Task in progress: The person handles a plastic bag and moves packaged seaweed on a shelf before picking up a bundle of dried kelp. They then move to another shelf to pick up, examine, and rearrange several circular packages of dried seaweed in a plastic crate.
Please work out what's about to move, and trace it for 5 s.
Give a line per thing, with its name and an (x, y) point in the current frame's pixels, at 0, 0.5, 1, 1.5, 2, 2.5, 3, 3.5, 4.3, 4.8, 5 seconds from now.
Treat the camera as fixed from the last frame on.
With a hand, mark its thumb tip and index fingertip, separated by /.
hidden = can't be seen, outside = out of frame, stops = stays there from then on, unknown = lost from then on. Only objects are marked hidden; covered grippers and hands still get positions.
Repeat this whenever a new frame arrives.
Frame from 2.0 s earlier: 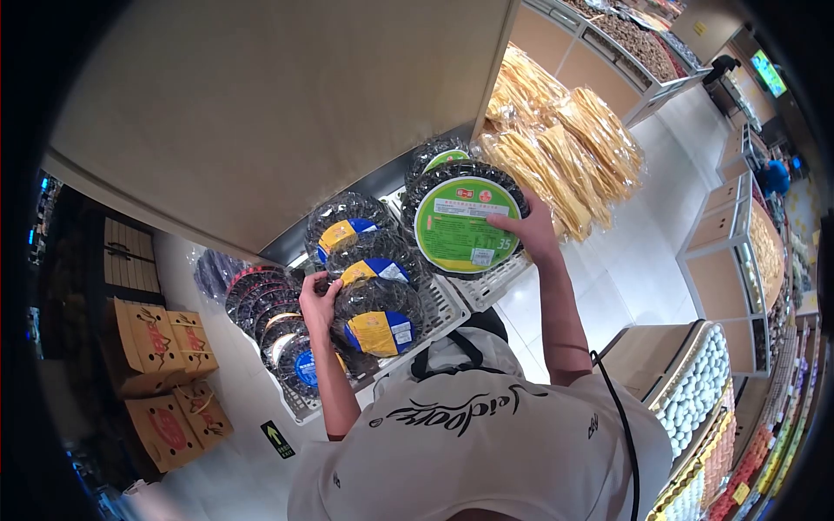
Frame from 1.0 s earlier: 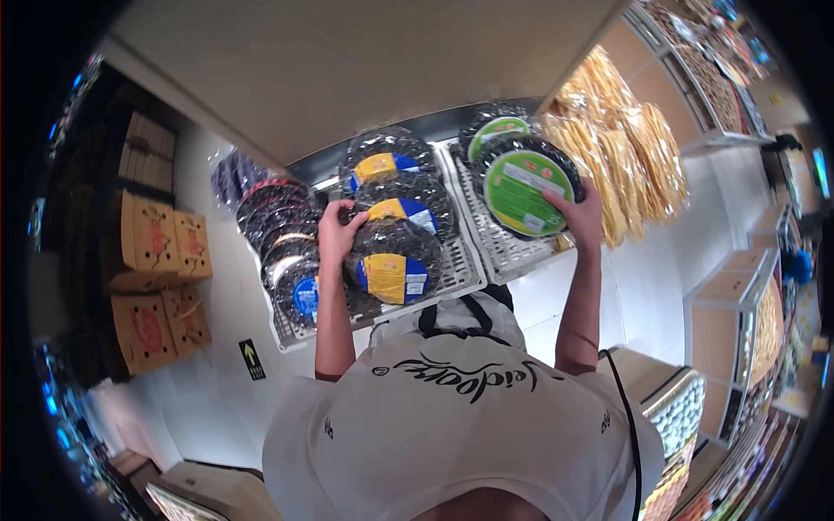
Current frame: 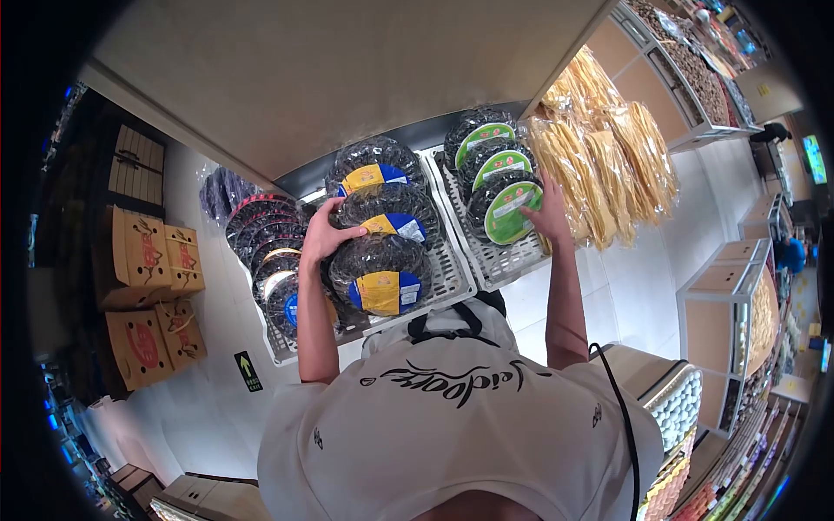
round seaweed pack with green label: (507, 207) (489, 222) stops
round seaweed pack with blue and yellow label: (387, 219) (348, 179) (344, 177) (366, 196) (380, 212) (384, 216) (383, 216) (426, 250) (478, 193) (392, 215) (381, 206)
round seaweed pack with blue and yellow label: (380, 276) (380, 276) (380, 276) (380, 276) (380, 276) (380, 276) (380, 276) (380, 276) (389, 270) (403, 269) (394, 265)
left hand: (363, 232)/(345, 199) (312, 196)/(283, 184) (285, 201)/(287, 190) (304, 208)/(303, 191) (325, 211)/(318, 189) (327, 212)/(320, 191) (331, 213)/(320, 191) (395, 233)/(381, 205) (376, 270)/(360, 231) (382, 282)/(367, 242) (375, 275)/(353, 239)
right hand: (523, 207)/(543, 170) (539, 197)/(546, 186) (535, 197)/(534, 187) (505, 209)/(509, 196) (504, 211)/(501, 204) (500, 210)/(495, 205) (495, 212)/(489, 211) (469, 241)/(470, 197) (508, 200)/(533, 171) (419, 226)/(424, 181) (412, 220)/(415, 178)

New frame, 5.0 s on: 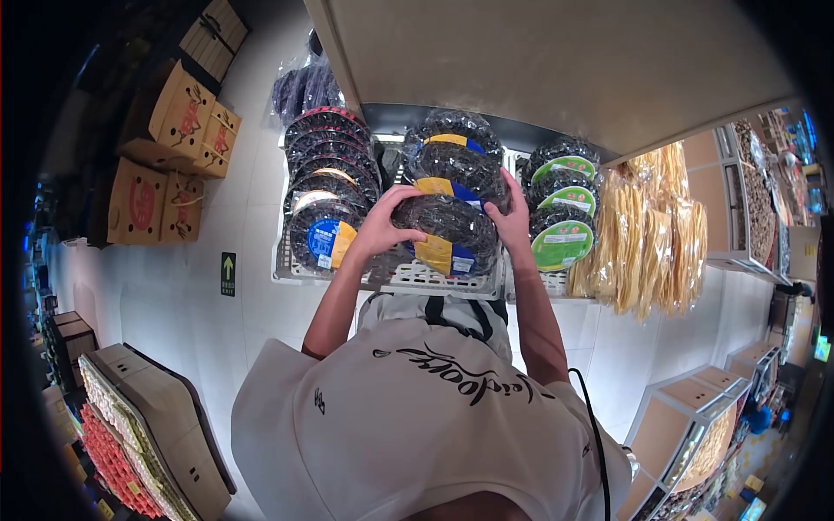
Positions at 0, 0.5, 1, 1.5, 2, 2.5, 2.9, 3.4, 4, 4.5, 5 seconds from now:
round seaweed pack with green label: (559, 240) (559, 240) (559, 240) (559, 240) (568, 263) (656, 259) (696, 267) (695, 251) (694, 228) (609, 218) (606, 206)
round seaweed pack with green label: (563, 199) (563, 199) (563, 199) (563, 199) (563, 199) (563, 199) (567, 207) (563, 207) (580, 268) (576, 268) (570, 253)
left hand: (424, 238)/(421, 195) (421, 241)/(417, 197) (424, 237)/(410, 184) (420, 208)/(405, 159) (462, 217)/(461, 175) (552, 223)/(550, 194) (555, 208)/(535, 173) (550, 212)/(532, 181) (560, 279)/(564, 242) (560, 281)/(560, 245) (556, 262)/(549, 230)
right hand: (481, 205)/(501, 170) (489, 203)/(502, 174) (488, 210)/(496, 180) (547, 205)/(568, 185) (566, 268)/(584, 241) (636, 265)/(635, 253) (668, 262)/(668, 251) (667, 248)/(667, 237) (677, 238)/(677, 229) (588, 227)/(593, 186) (594, 202)/(603, 180)

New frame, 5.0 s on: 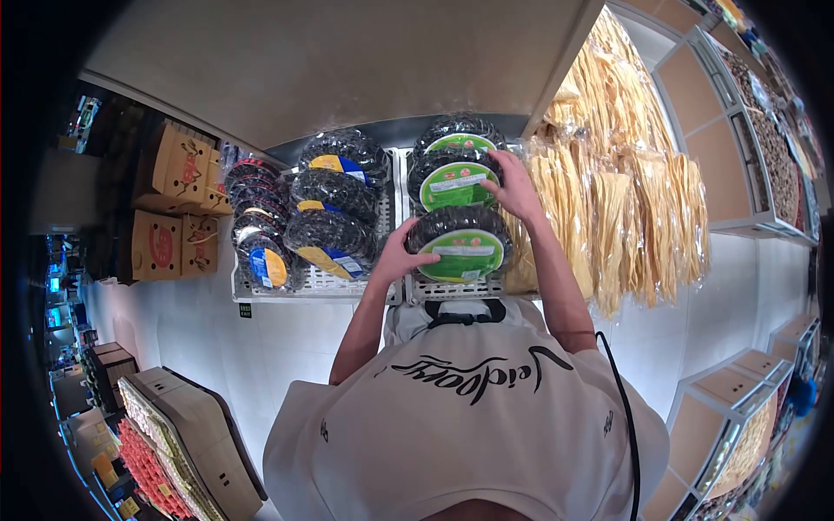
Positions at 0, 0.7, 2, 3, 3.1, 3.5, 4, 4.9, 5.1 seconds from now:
round seaweed pack with green label: (455, 181) (446, 173) (446, 173) (446, 173) (446, 173) (451, 177) (455, 199) (467, 206) (467, 208)
round seaweed pack with green label: (459, 245) (459, 227) (459, 227) (458, 213) (459, 211) (463, 216) (465, 235) stops
round seaweed pack with green label: (460, 138) (460, 138) (460, 138) (460, 138) (460, 138) (460, 138) (458, 153) (513, 138) (505, 150)
left hand: (438, 258)/(429, 224) (427, 226)/(425, 214) (418, 218)/(421, 216) (436, 224)/(401, 177) (443, 217)/(403, 166) (454, 222)/(408, 162) (453, 254)/(423, 191) (454, 253)/(424, 191) unknown
right hand: (486, 180)/(492, 150) (488, 233)/(494, 204) (487, 232)/(495, 201) (484, 229)/(507, 190) (479, 221)/(507, 180) (478, 221)/(502, 181) (481, 154)/(505, 122) (551, 145)/(563, 128) (536, 156)/(554, 137)

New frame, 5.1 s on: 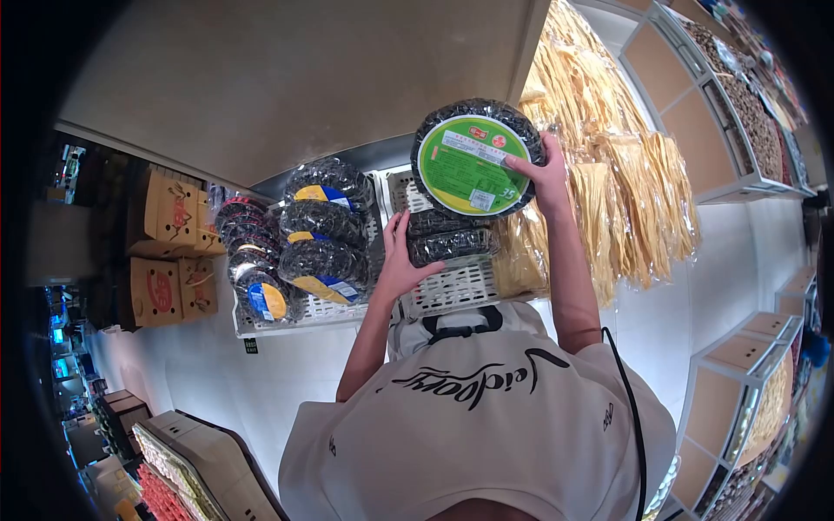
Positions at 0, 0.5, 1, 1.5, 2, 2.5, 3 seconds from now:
round seaweed pack with green label: (447, 220) (447, 223) (448, 226) (449, 234) (437, 187) (433, 152) (430, 153)
round seaweed pack with green label: (450, 245) (450, 246) (450, 247) (455, 254) (445, 220) (434, 195) (435, 182)
round seaweed pack with green label: (477, 158) (475, 160) (476, 161) (481, 168) (530, 151) (537, 181) (445, 233)
right hand: (507, 159)/(522, 138) (505, 161)/(520, 140) (505, 161)/(520, 141) (510, 167)/(524, 143) (564, 160)/(576, 137) (565, 190)/(577, 161) (460, 235)/(469, 198)

